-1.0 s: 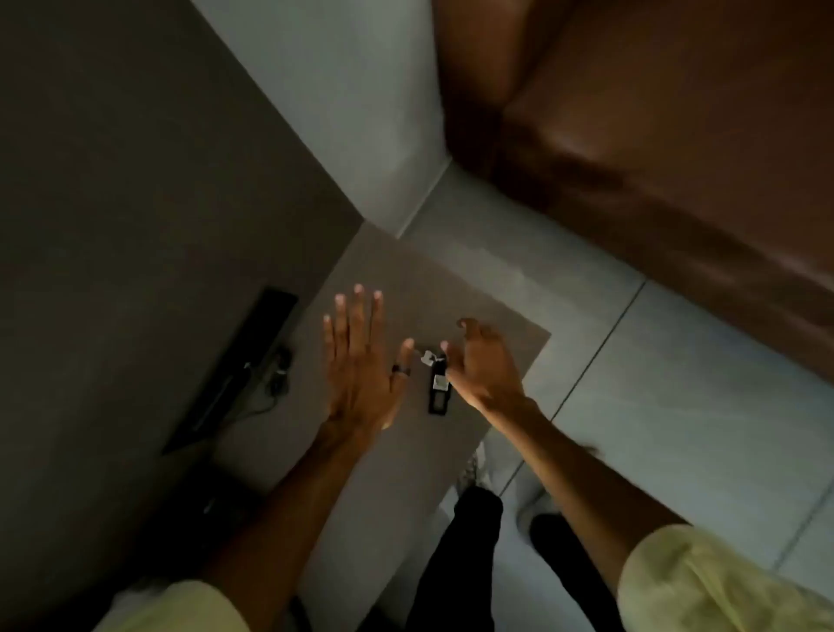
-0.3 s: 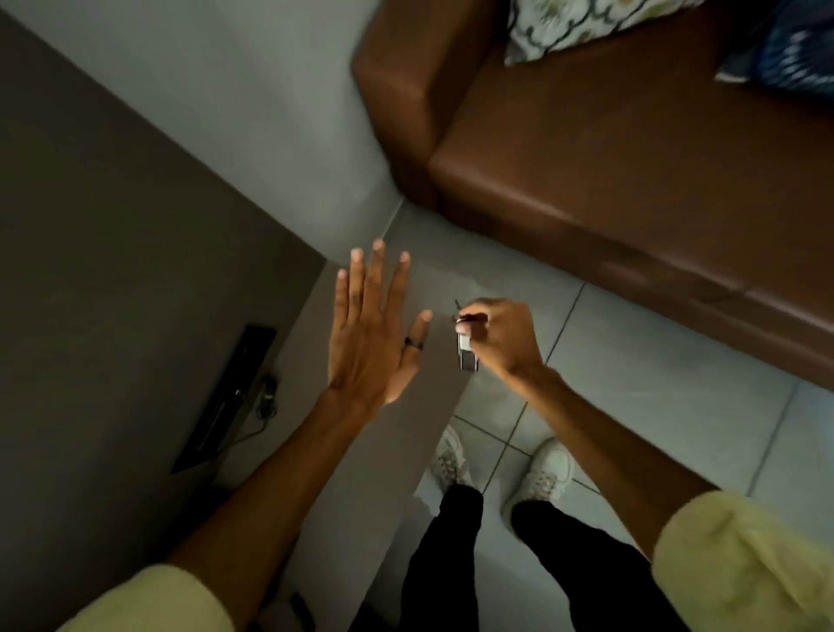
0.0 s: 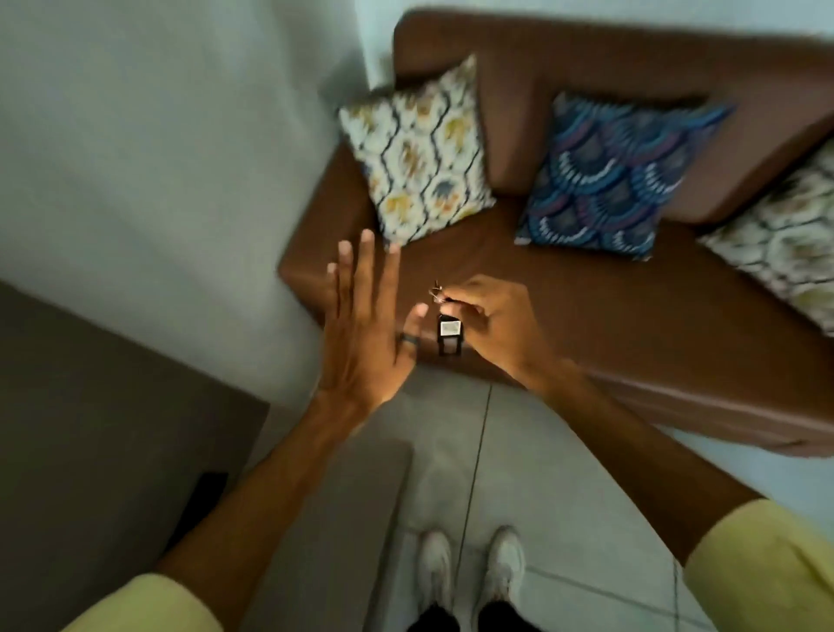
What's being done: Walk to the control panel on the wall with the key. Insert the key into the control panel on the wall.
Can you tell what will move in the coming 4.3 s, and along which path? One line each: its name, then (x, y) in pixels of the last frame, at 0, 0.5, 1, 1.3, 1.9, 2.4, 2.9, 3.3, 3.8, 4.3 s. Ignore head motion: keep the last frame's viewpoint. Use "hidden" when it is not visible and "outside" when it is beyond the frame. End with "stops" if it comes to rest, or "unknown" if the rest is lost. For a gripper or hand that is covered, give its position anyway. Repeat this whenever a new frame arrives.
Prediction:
key with black tag fob: (450, 327) hidden hidden hidden hidden hidden outside outside outside outside

